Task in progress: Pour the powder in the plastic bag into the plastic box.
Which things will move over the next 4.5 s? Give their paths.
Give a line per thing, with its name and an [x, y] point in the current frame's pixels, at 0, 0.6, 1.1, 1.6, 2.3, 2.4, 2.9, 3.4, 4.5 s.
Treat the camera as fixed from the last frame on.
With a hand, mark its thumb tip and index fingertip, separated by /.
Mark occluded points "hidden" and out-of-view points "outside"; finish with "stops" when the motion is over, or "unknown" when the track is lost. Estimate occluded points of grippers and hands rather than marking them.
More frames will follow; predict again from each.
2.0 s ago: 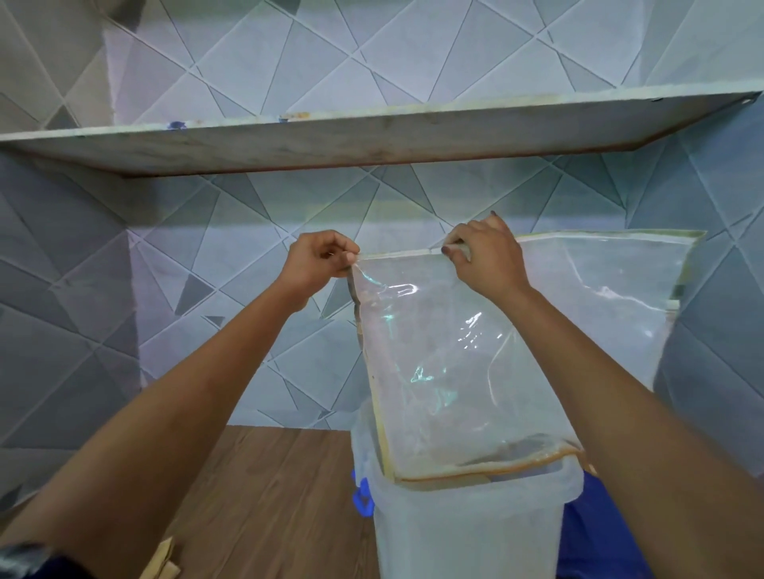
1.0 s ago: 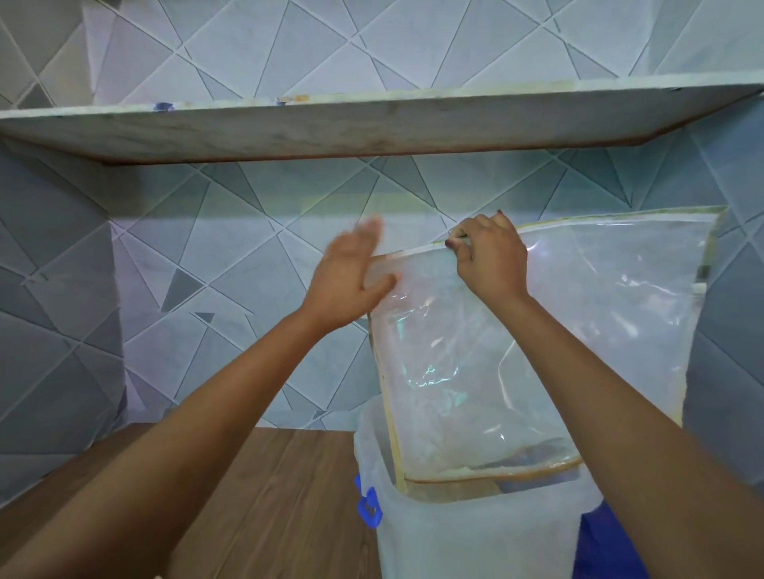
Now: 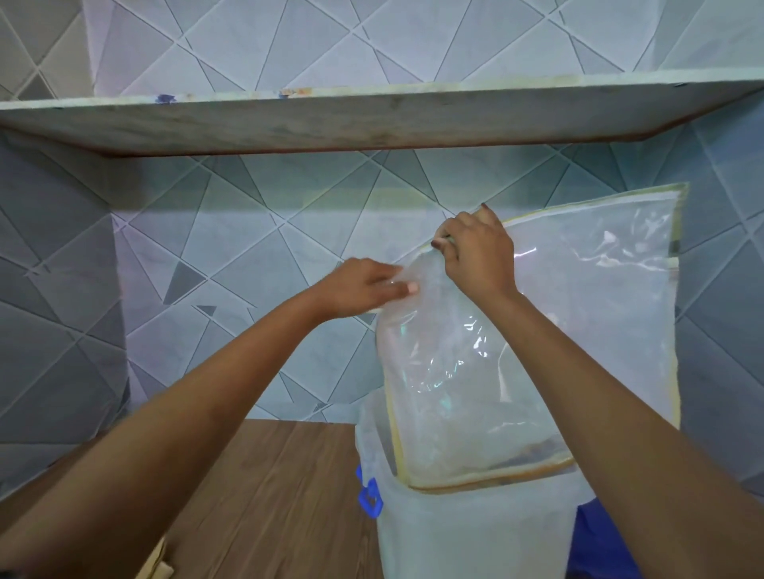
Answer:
clear plastic zip bag with printed back: [529, 346] [542, 334] [559, 327] [566, 332] [561, 333] [562, 331] [556, 335] [523, 340] [434, 255]
left hand: [417, 278]/[406, 268] [407, 249]/[386, 208] [343, 337]/[301, 334] [429, 397]/[427, 393] [398, 371]/[385, 360] [433, 381]/[429, 364] [384, 355]/[392, 347] [436, 221]/[429, 230] [312, 182]/[309, 181]
right hand: [441, 233]/[442, 238] [463, 217]/[464, 219] [491, 200]/[494, 201] [487, 210]/[493, 209] [484, 208]/[488, 210] [484, 206]/[488, 208] [478, 209]/[483, 211] [471, 217]/[467, 216] [533, 300]/[530, 303]

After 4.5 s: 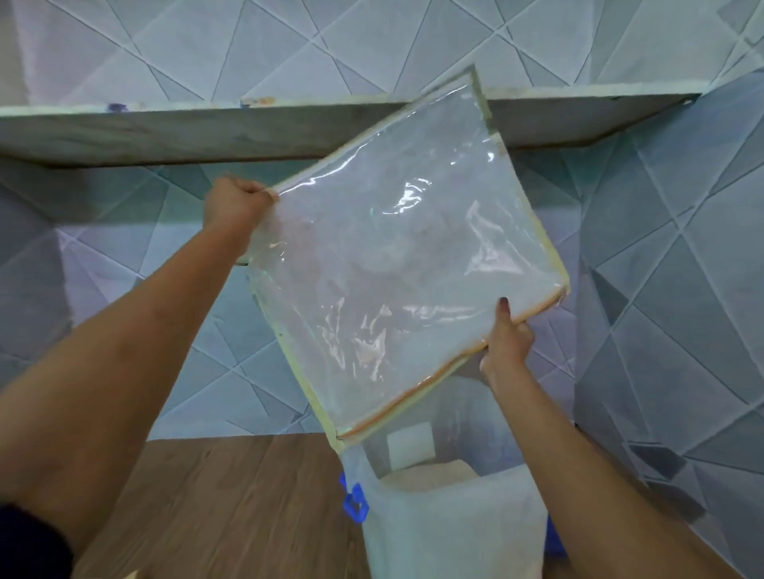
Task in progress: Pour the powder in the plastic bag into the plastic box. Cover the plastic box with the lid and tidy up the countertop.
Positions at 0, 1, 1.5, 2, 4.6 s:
clear plastic zip bag with printed back: [403, 260] [186, 472] [205, 552] [196, 554] [183, 563]
blue plastic lid: [554, 540] hidden hidden hidden [685, 451]
left hand: [279, 192]/[276, 192] outside unknown
right hand: [498, 298]/[495, 302] [274, 390]/[286, 399] [278, 458]/[299, 471] [276, 490]/[306, 483] [684, 516]/[700, 519]

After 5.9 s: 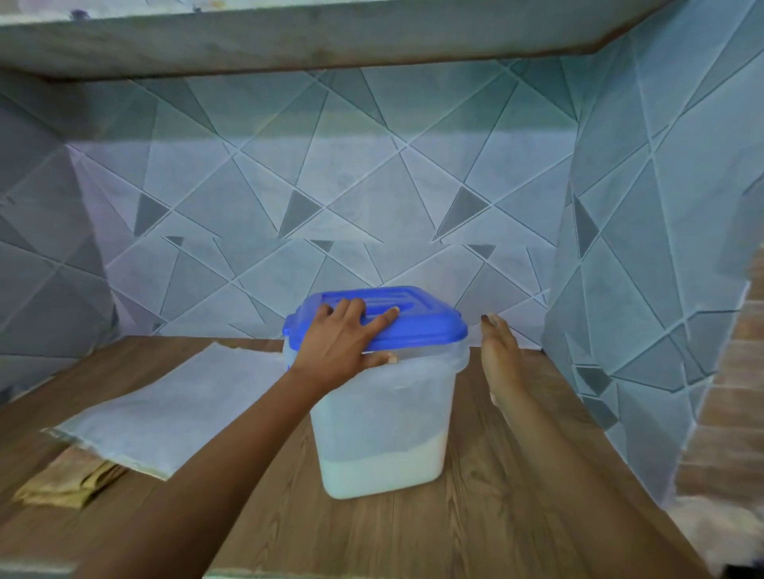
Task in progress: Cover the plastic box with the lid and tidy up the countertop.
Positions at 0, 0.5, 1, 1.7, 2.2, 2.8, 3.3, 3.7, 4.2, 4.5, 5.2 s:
translucent plastic box: [382, 412] [382, 412] [382, 412] [382, 412] [382, 412] [384, 420] [368, 397] [364, 362] [367, 342] [367, 342] [379, 337]
blue plastic lid: [380, 316] [379, 327] [382, 329] [376, 331] [376, 331] [377, 330] [363, 313] [362, 291] [363, 278] [364, 278] [370, 277]
left hand: [401, 349]/[392, 309] [397, 359]/[389, 332] [405, 357]/[389, 334] [321, 309]/[286, 334] [339, 310]/[304, 313] [332, 320]/[304, 316] [313, 309]/[305, 302] [313, 286]/[310, 280] [320, 270]/[319, 268] [321, 269]/[320, 267] [191, 369]/[184, 357]
right hand: [487, 319]/[491, 310] [460, 316]/[452, 329] [439, 303]/[432, 325] [411, 305]/[446, 311] [420, 304]/[446, 310] [418, 307]/[430, 316] [422, 304]/[432, 300] [409, 284]/[420, 282] [405, 273]/[415, 273] [406, 271]/[415, 272] [267, 387]/[287, 370]

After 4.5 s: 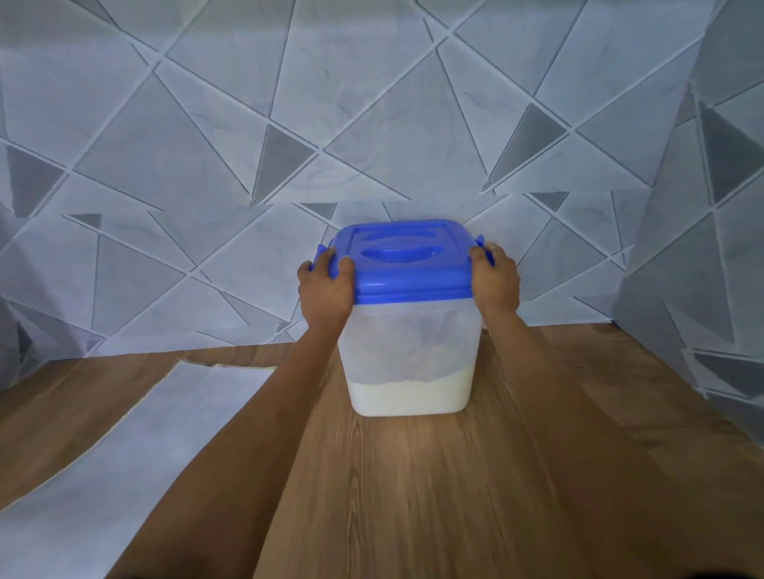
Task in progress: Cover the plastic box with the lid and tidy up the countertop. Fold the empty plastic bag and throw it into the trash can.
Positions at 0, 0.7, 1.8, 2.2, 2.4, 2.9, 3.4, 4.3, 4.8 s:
clear plastic zip bag with printed back: [125, 478] [125, 478] [180, 498] [129, 480] [92, 458] [43, 420] [40, 500] outside outside
blue plastic lid: [402, 259] [385, 263] stops
left hand: [345, 256]/[334, 249] [142, 491]/[123, 462] [103, 446]/[93, 447] [42, 430]/[27, 427] outside/[4, 410] outside outside outside outside
right hand: [475, 245]/[481, 244] [292, 486]/[317, 440] unknown

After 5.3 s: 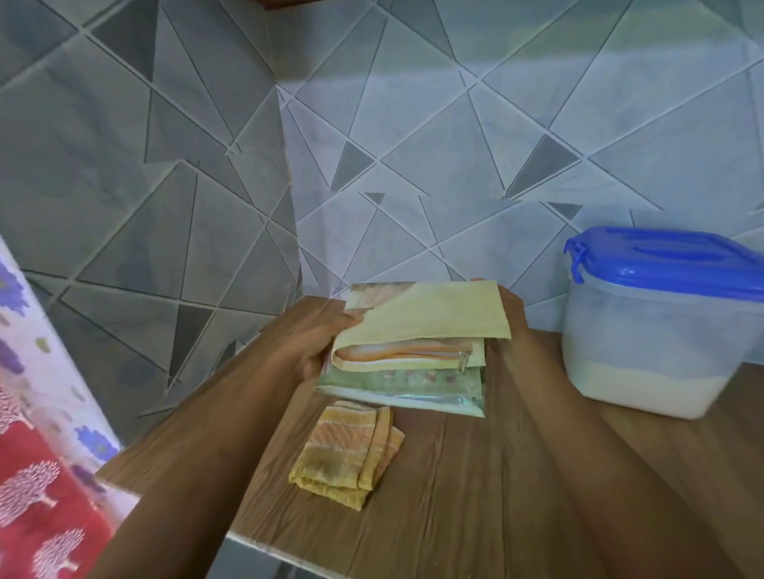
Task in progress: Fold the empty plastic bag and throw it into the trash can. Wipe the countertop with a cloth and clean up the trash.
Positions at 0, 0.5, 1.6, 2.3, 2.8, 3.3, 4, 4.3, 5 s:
clear plastic zip bag with printed back: [415, 344] [381, 401] outside outside outside outside outside stops
left hand: [364, 312]/[367, 314] [326, 394]/[335, 387] outside outside outside outside outside outside [381, 465]/[359, 418]
right hand: [476, 288]/[472, 288] [435, 384]/[435, 384] outside outside outside outside outside outside outside

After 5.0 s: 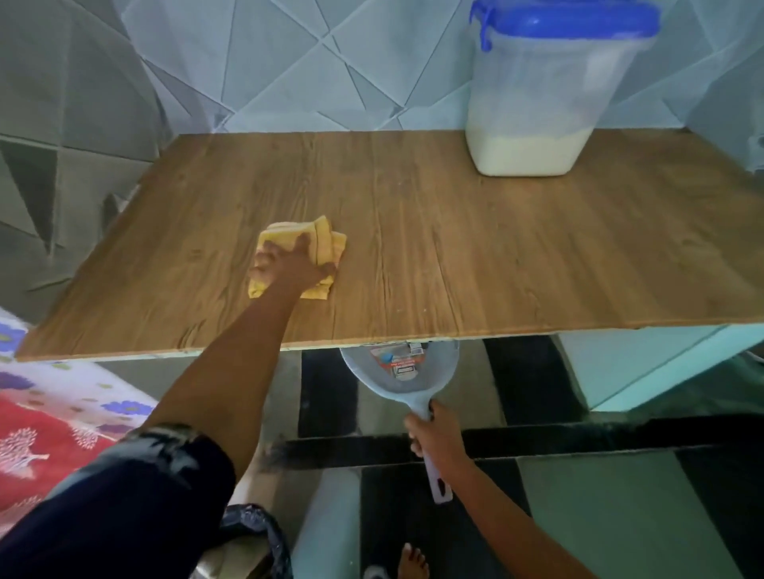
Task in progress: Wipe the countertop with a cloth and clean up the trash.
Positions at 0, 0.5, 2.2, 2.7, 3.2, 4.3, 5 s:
yellow cloth: [298, 257] [187, 285] hidden [388, 204] [387, 165] [464, 254] [469, 289]
grey plastic dustpan: [402, 368] [404, 366] [437, 370] [449, 368] [454, 380] [469, 368] [448, 372]
left hand: [335, 263]/[300, 233] [202, 280]/[191, 272] unknown
right hand: [406, 418]/[409, 418] [402, 407]/[404, 408] [419, 406]/[421, 403] [423, 389]/[424, 387] [428, 391]/[428, 393] [441, 392]/[445, 389] [452, 428]/[457, 426]

